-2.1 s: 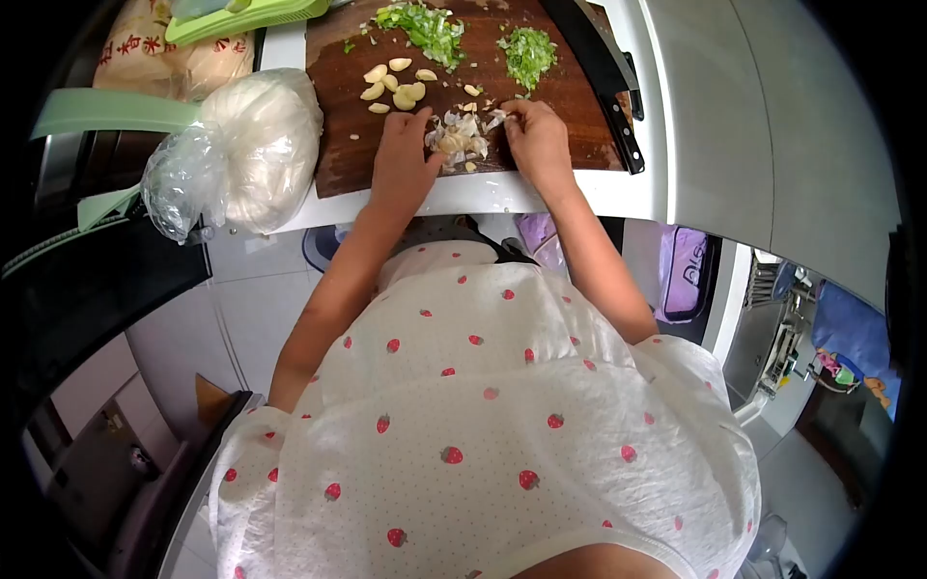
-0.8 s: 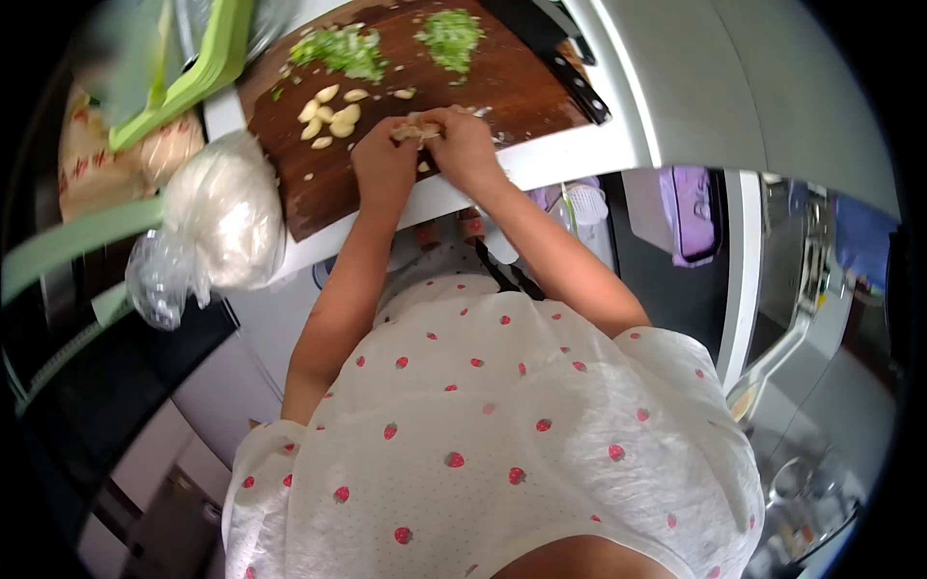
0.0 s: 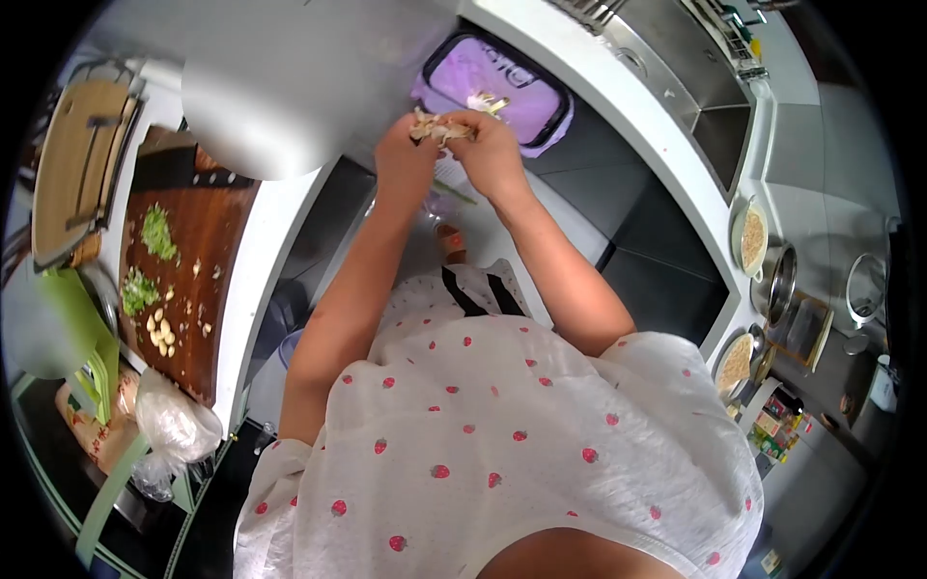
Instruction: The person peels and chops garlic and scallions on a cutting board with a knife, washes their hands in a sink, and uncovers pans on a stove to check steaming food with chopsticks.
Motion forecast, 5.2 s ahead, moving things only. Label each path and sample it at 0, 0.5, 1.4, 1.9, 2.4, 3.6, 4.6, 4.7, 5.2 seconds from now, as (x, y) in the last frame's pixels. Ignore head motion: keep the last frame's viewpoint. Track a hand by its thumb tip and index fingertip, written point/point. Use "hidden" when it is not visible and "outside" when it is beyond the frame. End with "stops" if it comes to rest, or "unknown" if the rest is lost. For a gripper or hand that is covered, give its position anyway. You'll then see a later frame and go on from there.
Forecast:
pile of garlic peels: (436, 130) (491, 105) stops
black cleaver: (177, 171) (177, 171) (177, 171) (177, 171) (177, 171) (177, 171) (166, 176) (164, 183) (203, 239)
left hand: (434, 133)/(432, 129) (470, 51)/(482, 58) (477, 56)/(504, 72) (498, 43)/(526, 56) (289, 242)/(291, 223) (185, 344)/(165, 333) (169, 309)/(160, 300) (168, 325)/(158, 314) (162, 342)/(157, 326)
right hand: (449, 138)/(441, 127) (531, 83)/(530, 59) (519, 80)/(514, 66) (534, 68)/(528, 64) (362, 172)/(346, 157) (186, 291)/(166, 289) (204, 191)/(182, 170) (200, 198)/(175, 175) (250, 275)/(255, 268)

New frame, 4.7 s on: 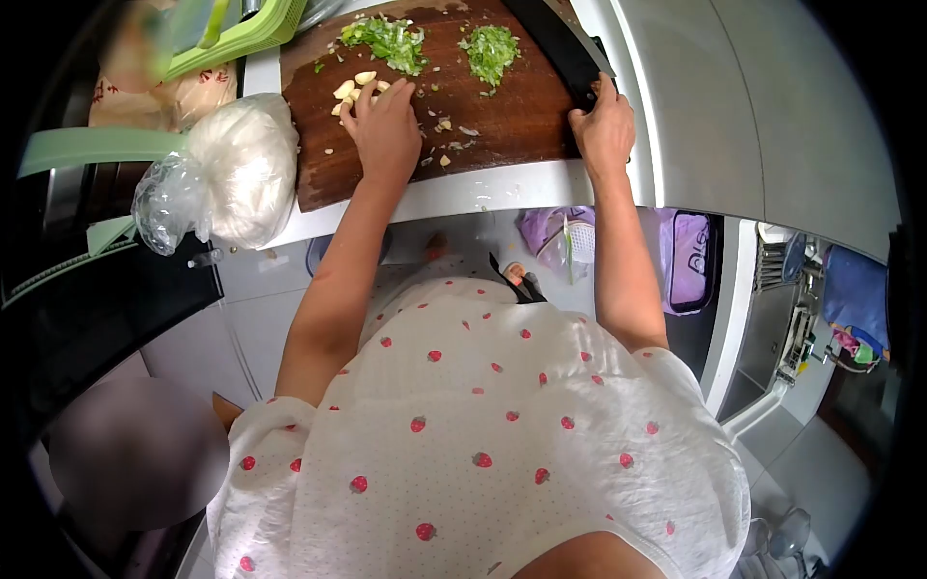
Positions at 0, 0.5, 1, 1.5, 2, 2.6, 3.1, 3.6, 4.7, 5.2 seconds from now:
black cleaver: (559, 49) (566, 136) (509, 157) (459, 154) (605, 255) (732, 330) (726, 339) (722, 344) (725, 365) (725, 355)
small garlic scraps: (453, 136) (453, 136) (453, 136) hidden hidden (754, 330) hidden hidden hidden hidden
left hand: (404, 107)/(409, 87) (408, 115)/(409, 95) (399, 103)/(413, 84) (402, 103)/(416, 82) (647, 249)/(648, 219) (747, 359)/(750, 350) (742, 296)/(741, 285) (723, 327)/(727, 312) (756, 262)/(764, 274) (719, 283)/(712, 281)
right hand: (583, 109)/(600, 77) (588, 216)/(582, 211) (538, 233)/(535, 226) (490, 227)/(485, 224) (616, 332)/(611, 319) (717, 372)/(712, 368) (713, 381)/(709, 377) (707, 386)/(703, 385) (704, 406)/(702, 403) (703, 398)/(701, 395)

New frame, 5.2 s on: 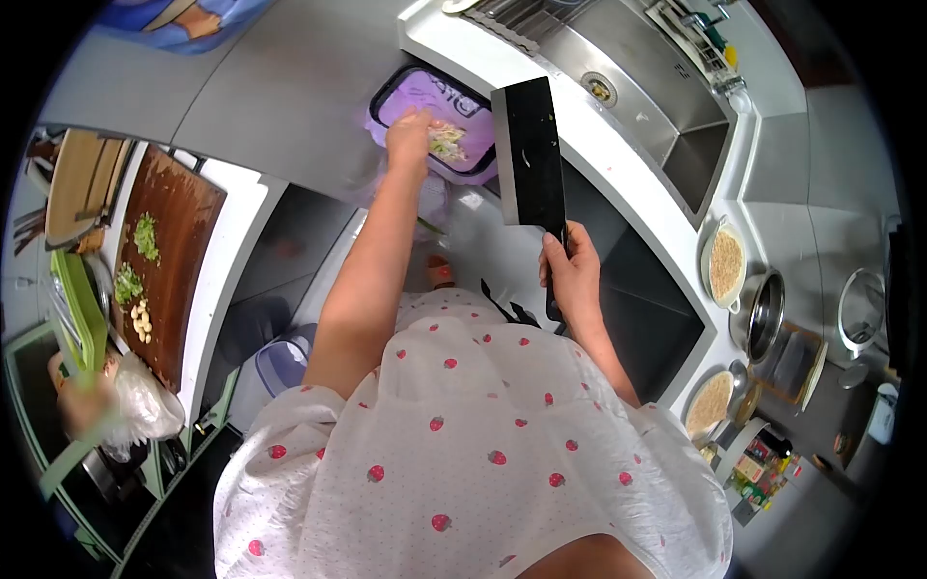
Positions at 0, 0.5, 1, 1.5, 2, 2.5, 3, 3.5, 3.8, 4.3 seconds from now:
black cleaver: (530, 155) (344, 211) (160, 294) (155, 295) (150, 296) (155, 331) (157, 335) (156, 332) stops
left hand: (430, 111)/(435, 116) (245, 230)/(252, 220) (150, 356)/(146, 354) (148, 332)/(140, 327) (160, 351)/(151, 345) stops
right hand: (546, 235)/(545, 232) (421, 253)/(424, 248) (199, 301)/(203, 289) (176, 307)/(179, 290) (166, 303)/(169, 292) (158, 314)/(157, 308) (162, 311)/(156, 308) (160, 311)/(157, 307) stops

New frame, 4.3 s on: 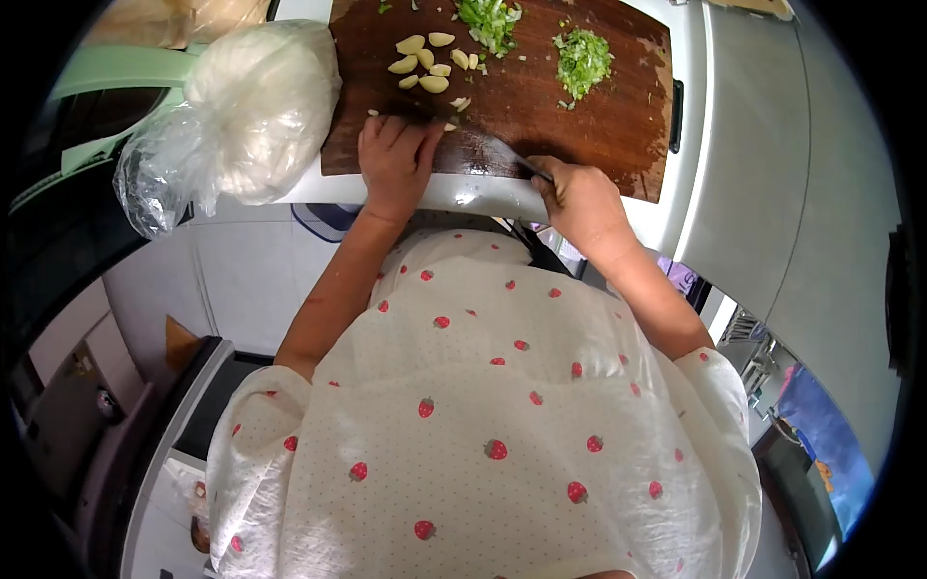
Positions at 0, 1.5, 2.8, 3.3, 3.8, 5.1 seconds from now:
black cleaver: (478, 130) (469, 138) (474, 114) (507, 128) (482, 130) (483, 122)
peeled garlic clove: (433, 84) (433, 84) hidden (412, 125) (434, 144) (438, 141)
left hand: (433, 134)/(432, 130) (437, 128)/(431, 128) (436, 125)/(433, 122) (407, 117)/(406, 100) (431, 132)/(429, 127) (434, 127)/(432, 122)
right hand: (542, 184)/(535, 163) (537, 193)/(535, 176) (537, 188)/(538, 181) (561, 207)/(567, 208) (547, 205)/(551, 198) (550, 196)/(558, 189)

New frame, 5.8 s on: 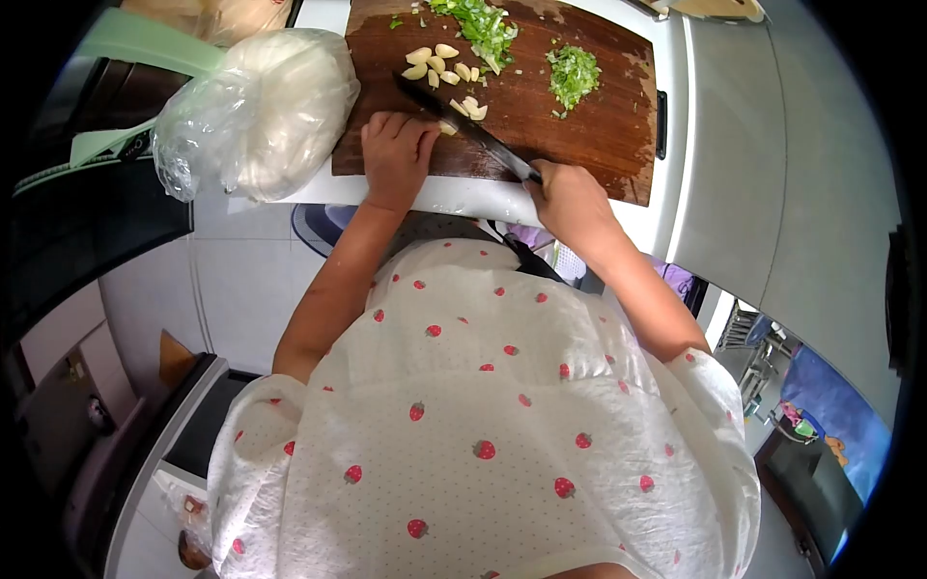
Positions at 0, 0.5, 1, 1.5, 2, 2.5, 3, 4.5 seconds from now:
black cleaver: (465, 126) (461, 127) (471, 115) (477, 119) (464, 117) (471, 119) (472, 116) (503, 127)
slim peeled garlic clove: (433, 78) (433, 78) hidden hidden hidden hidden hidden (414, 113)
right hand: (530, 187)/(532, 181) (527, 189)/(529, 180) (530, 184)/(534, 182) (536, 188)/(539, 186) (519, 181)/(529, 180) (532, 188)/(537, 186) (529, 185)/(534, 184) (552, 195)/(559, 196)

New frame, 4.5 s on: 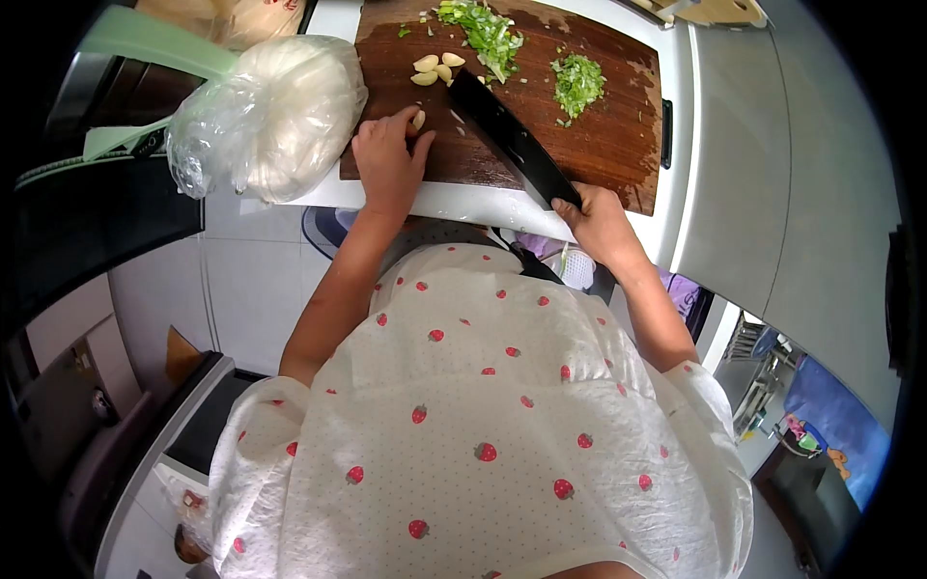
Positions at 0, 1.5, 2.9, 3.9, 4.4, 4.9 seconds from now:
black cleaver: (507, 135) (467, 136) (478, 138) (476, 111) (476, 126) (471, 116)
slim peeled garlic clove: (419, 120) (441, 136) hidden hidden hidden hidden
peeled garlic clove: (424, 78) (424, 78) (434, 131) stops
right hand: (554, 202)/(562, 203) (532, 198)/(540, 197) (541, 197)/(548, 191) (522, 178)/(532, 182) (532, 191)/(538, 190) (527, 183)/(530, 182)

